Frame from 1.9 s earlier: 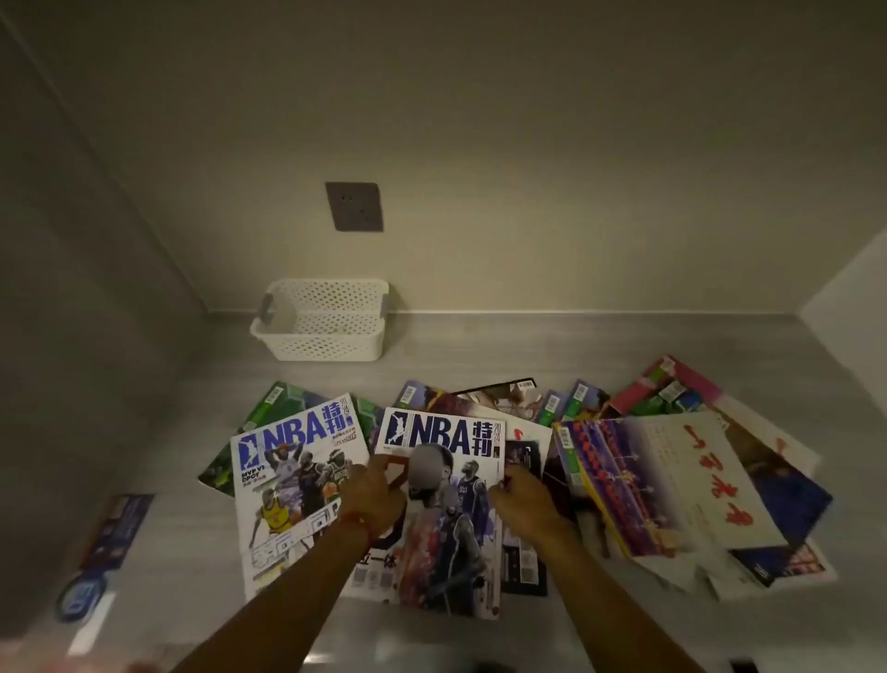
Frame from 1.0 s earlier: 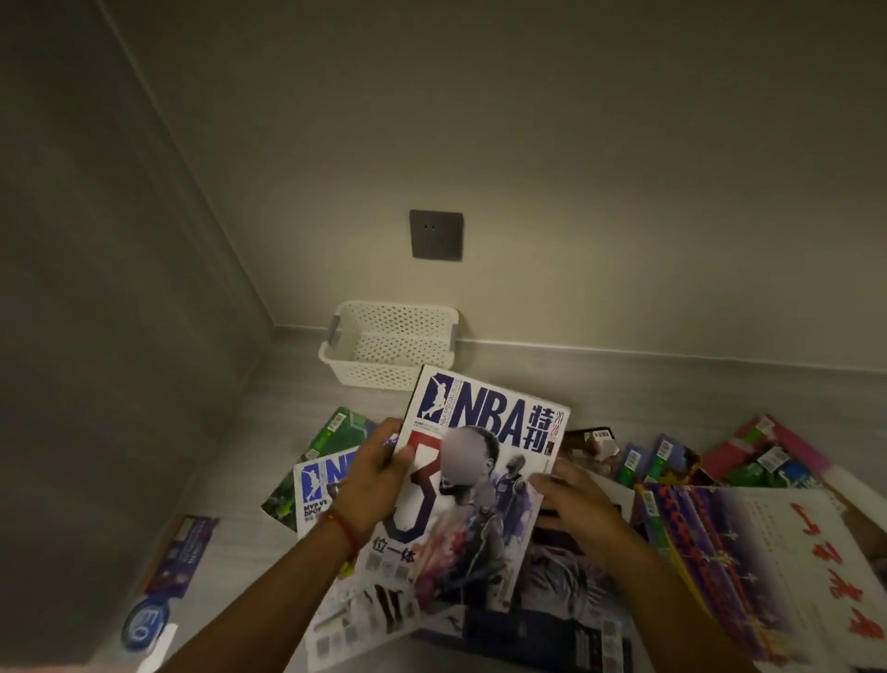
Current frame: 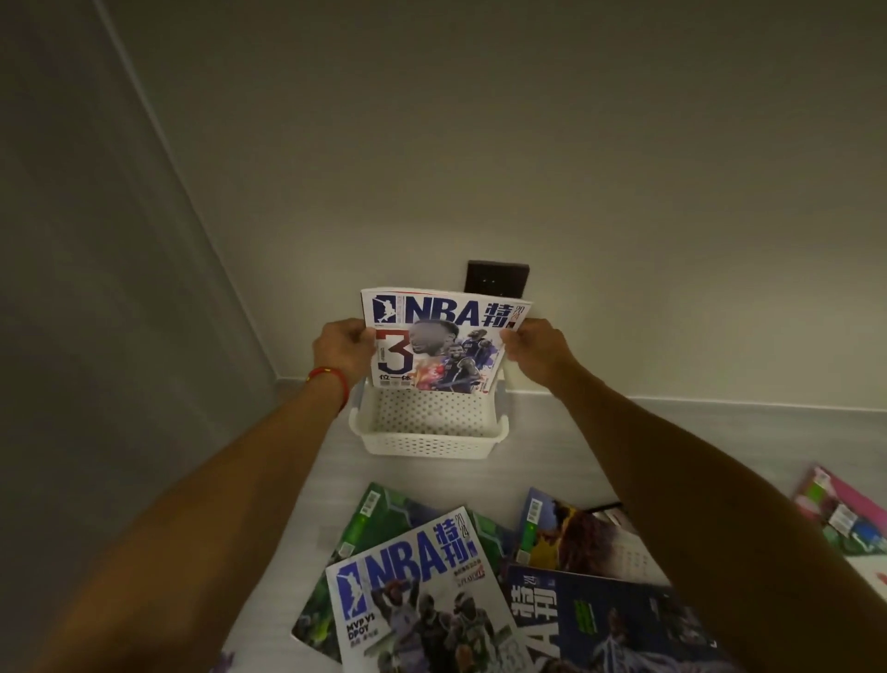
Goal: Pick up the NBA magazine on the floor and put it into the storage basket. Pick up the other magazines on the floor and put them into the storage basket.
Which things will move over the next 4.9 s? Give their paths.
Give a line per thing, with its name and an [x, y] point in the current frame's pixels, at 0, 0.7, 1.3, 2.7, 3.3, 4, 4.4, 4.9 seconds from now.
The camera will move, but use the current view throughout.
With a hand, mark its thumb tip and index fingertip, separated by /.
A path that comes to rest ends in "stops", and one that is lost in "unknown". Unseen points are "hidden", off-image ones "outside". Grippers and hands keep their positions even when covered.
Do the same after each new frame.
white NBA magazine with several players: [430, 617] [430, 617] [440, 662] [450, 352] [433, 348] [434, 343] [452, 362] [452, 362]
red-titled magazine with purple night scene: [873, 576] [873, 576] [873, 576] [873, 576] [873, 576] [873, 576] [873, 576] [845, 649]
left hand: [373, 330]/[381, 335] [373, 365]/[362, 338] outside/[364, 647] [363, 363]/[357, 354] [374, 346]/[368, 350] [387, 386]/[379, 359] [636, 629]/[646, 594] outside/[694, 631]
right hand: [504, 329]/[501, 336] [514, 363]/[503, 359] [498, 635]/[511, 625] [531, 348]/[528, 341] [498, 339]/[494, 339] [534, 409]/[528, 384] [745, 613]/[729, 600] outside

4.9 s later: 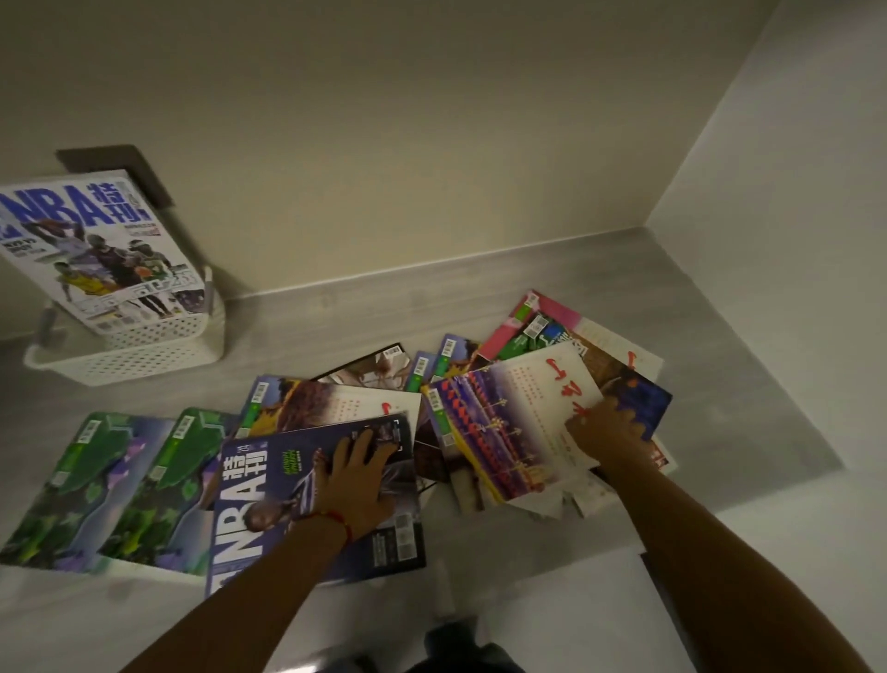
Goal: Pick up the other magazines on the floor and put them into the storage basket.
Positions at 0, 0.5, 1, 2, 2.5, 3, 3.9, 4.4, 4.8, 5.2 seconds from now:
red-titled magazine with purple night scene: [520, 420] [534, 390] [418, 408] [99, 234] [134, 271] [113, 258] [106, 253] stops
dark blue NBA magazine: [316, 502] [316, 502] [316, 502] [316, 502] [316, 502] [316, 502] [328, 509] [326, 533] [251, 432] [133, 369]
left hand: [394, 497]/[393, 443] [402, 464]/[394, 428] [361, 378]/[369, 357] outside [14, 268]/[24, 275] [38, 318]/[38, 295] [278, 526]/[263, 502] [232, 537]/[225, 523] [176, 478]/[159, 461] [39, 401]/[30, 361]
right hand: [571, 418]/[615, 401] [631, 389]/[625, 380] [518, 306]/[491, 320] [114, 204]/[126, 216] [151, 262]/[147, 252] [235, 319]/[236, 287] [353, 465]/[351, 414] [332, 461]/[325, 450] [304, 386]/[293, 368] [209, 347]/[204, 326]

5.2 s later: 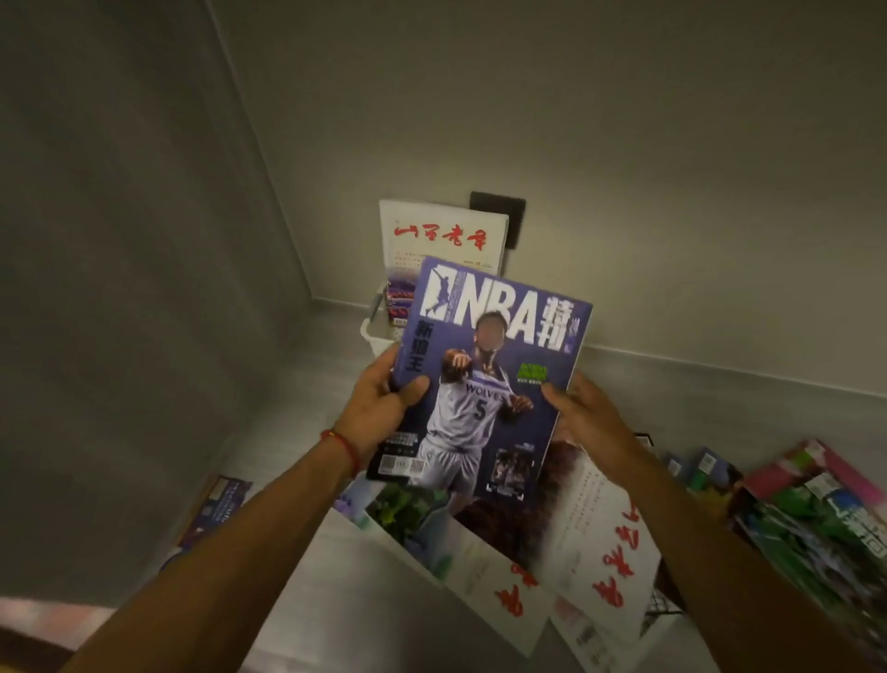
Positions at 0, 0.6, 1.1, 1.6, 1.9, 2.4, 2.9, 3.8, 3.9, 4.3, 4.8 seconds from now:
dark blue NBA magazine: [482, 382] [435, 257] [435, 272] stops
red-titled magazine with autumn forest: [568, 520] [568, 520] [568, 520] [568, 520] [568, 520] [552, 527] [609, 516] [506, 440] [490, 427] [443, 276] [438, 293]
left hand: [425, 383]/[423, 348] [381, 255]/[382, 252] [387, 266]/[382, 265] [385, 283]/[374, 267] [414, 388]/[420, 369] [467, 502]/[469, 477] [593, 471]/[610, 422] [461, 414]/[469, 401] [443, 394]/[452, 395] [370, 275]/[373, 273] [384, 289]/[384, 288]
right hand: [543, 386]/[536, 365] [493, 246]/[502, 247] [488, 264]/[495, 271] [494, 305]/[502, 286] [573, 438]/[573, 427] [597, 475]/[595, 446] [670, 468]/[664, 453] [615, 422]/[598, 425] [579, 409]/[576, 407] [514, 255]/[518, 258] [495, 265]/[494, 273]

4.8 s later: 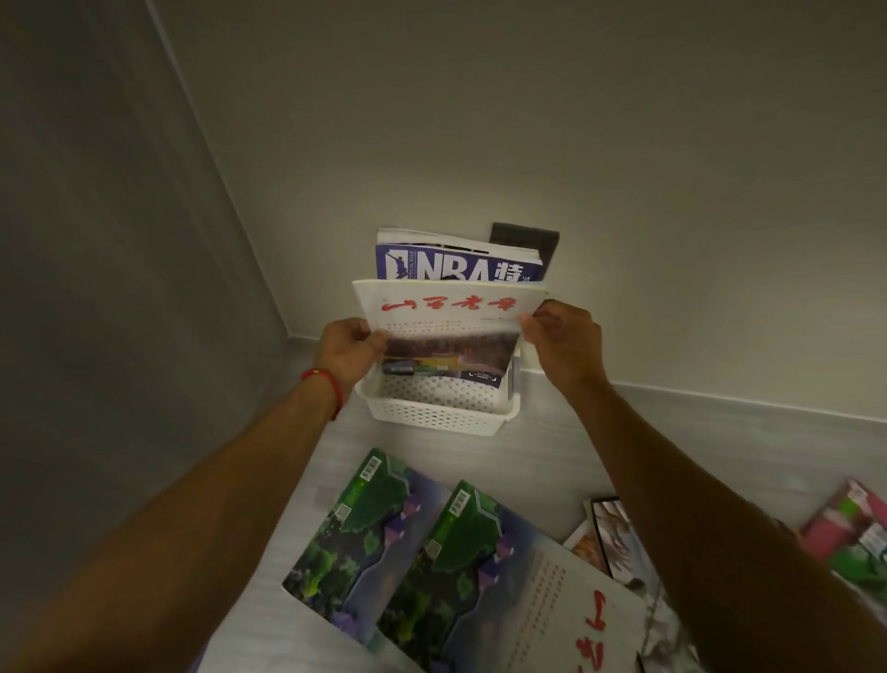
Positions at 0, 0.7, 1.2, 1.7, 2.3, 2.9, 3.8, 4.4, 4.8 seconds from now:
red-titled magazine with autumn forest: [446, 336] [446, 314] [446, 315] [446, 315] [446, 315] [446, 315] [446, 315] hidden hidden
NBA magazine with green basketball court: [862, 562] [862, 562] [862, 562] [868, 656] outside [611, 499] [453, 322] [445, 324] [409, 302]
left hand: [385, 339]/[385, 338] [418, 378]/[412, 356] [777, 668]/[807, 620] [752, 671]/[774, 626] outside [608, 497]/[606, 470] [387, 315]/[384, 324] [395, 359]/[398, 326] [492, 476]/[502, 439]
right hand: [525, 312]/[522, 320] [588, 451]/[576, 437] outside outside outside [786, 479]/[741, 473] [529, 300]/[525, 309] [544, 362]/[539, 341] [690, 524]/[675, 515]

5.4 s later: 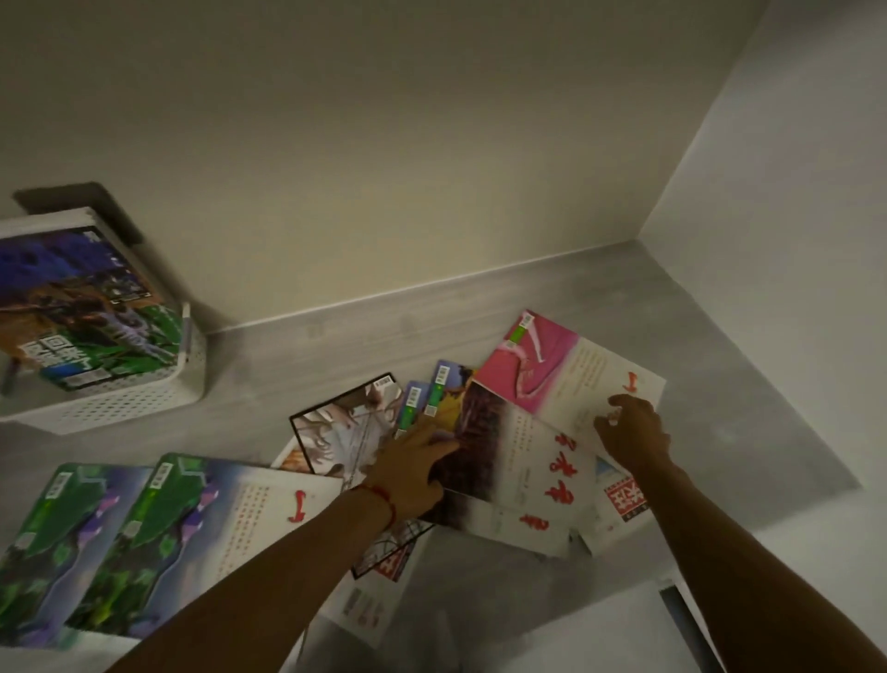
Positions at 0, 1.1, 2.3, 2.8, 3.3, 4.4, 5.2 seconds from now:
red-titled magazine with pink landscape: [568, 382] [568, 368] [185, 337] [143, 306] [165, 326] [73, 305] [73, 305]
red-titled magazine with autumn forest: [513, 447] [513, 447] [513, 447] [513, 447] [513, 447] [504, 439] [476, 398]
left hand: [436, 482]/[459, 437] [499, 380]/[512, 338] outside outside outside [376, 501]/[392, 461] [435, 395]/[438, 347]
right hand: [599, 419]/[612, 403] [662, 336]/[654, 326] [154, 310]/[156, 326] [98, 275]/[99, 272] [123, 313]/[108, 296] [551, 412]/[555, 397] [483, 345]/[479, 348]

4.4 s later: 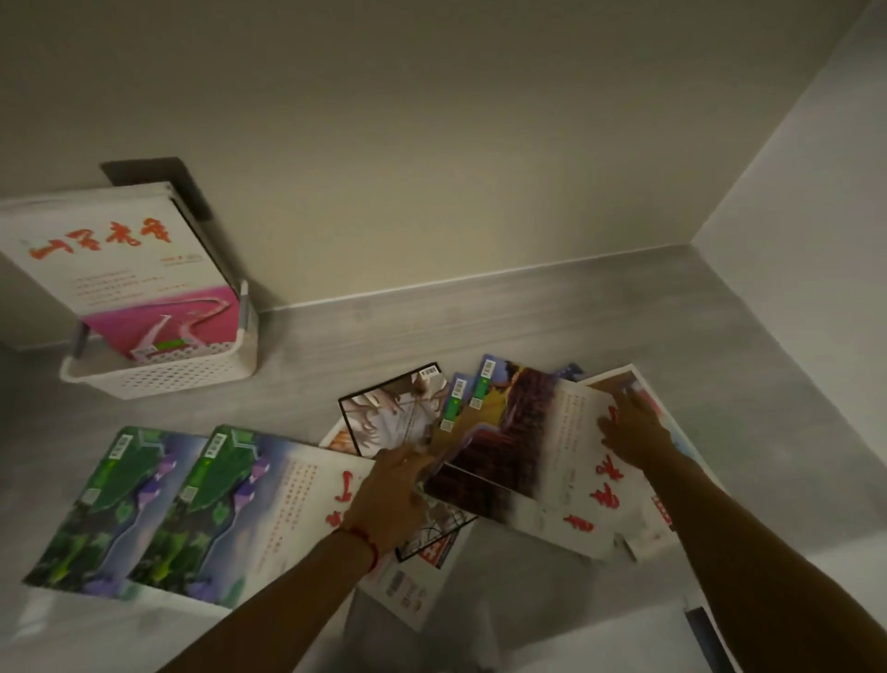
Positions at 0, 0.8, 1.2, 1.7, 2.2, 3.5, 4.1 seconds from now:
red-titled magazine with autumn forest: [547, 437] [539, 394] [346, 409] [132, 334] [118, 277] [126, 286] [126, 286]
red-titled magazine with green landscape: [256, 525] [256, 525] [256, 525] [256, 525] [256, 525] [256, 525] [273, 494]
left hand: [424, 489]/[440, 450] [501, 388]/[506, 340] [288, 387]/[293, 365] [7, 330]/[18, 316] [10, 287]/[35, 296] [143, 450]/[153, 429] [263, 467]/[266, 419]
right hand: [600, 414]/[603, 399] [555, 342]/[549, 344] [450, 317]/[450, 332] [197, 307]/[207, 296] [167, 249]/[186, 254] [325, 501]/[344, 446] [303, 419]/[298, 408]

